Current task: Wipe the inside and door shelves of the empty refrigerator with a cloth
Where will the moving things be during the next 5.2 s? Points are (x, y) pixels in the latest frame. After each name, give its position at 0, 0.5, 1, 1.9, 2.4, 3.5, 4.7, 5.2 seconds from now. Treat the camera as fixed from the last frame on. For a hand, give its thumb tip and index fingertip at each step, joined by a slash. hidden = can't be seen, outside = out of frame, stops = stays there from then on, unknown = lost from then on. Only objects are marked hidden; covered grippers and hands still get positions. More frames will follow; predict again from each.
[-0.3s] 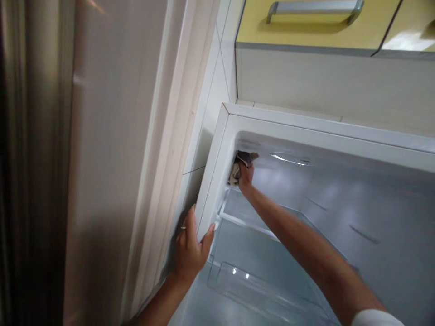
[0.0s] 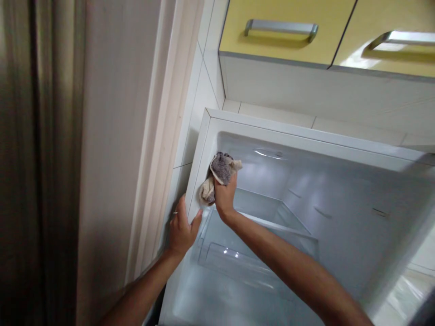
gray and cream cleaning cloth: (219, 176) (224, 163) (231, 159) (228, 170) (226, 176) hidden (306, 184) (280, 192)
right hand: (215, 172)/(223, 159) (222, 170)/(225, 154) (230, 164)/(226, 160) unknown

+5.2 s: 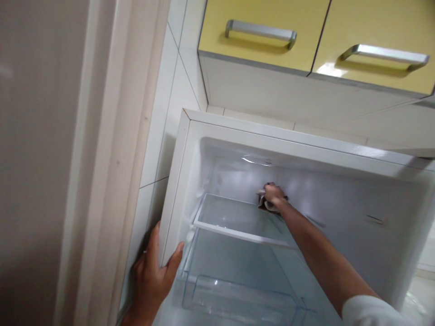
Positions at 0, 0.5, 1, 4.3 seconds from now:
gray and cream cleaning cloth: (270, 200) (248, 192) (249, 232) (223, 219)
left hand: (180, 244)/(157, 224) (180, 242)/(159, 225) (240, 260)/(214, 223) (173, 192)/(200, 163)
right hand: (267, 192)/(265, 192) (258, 183)/(256, 179) (255, 221)/(252, 196) unknown

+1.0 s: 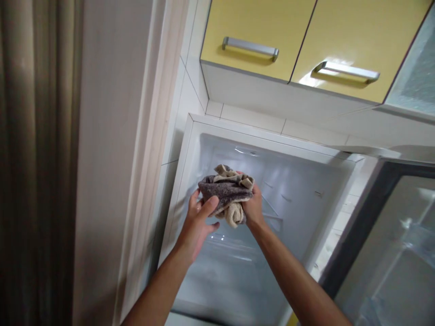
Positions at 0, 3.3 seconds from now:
gray and cream cleaning cloth: (227, 193) (210, 182)
left hand: (217, 200)/(206, 189) (184, 164)/(198, 150)

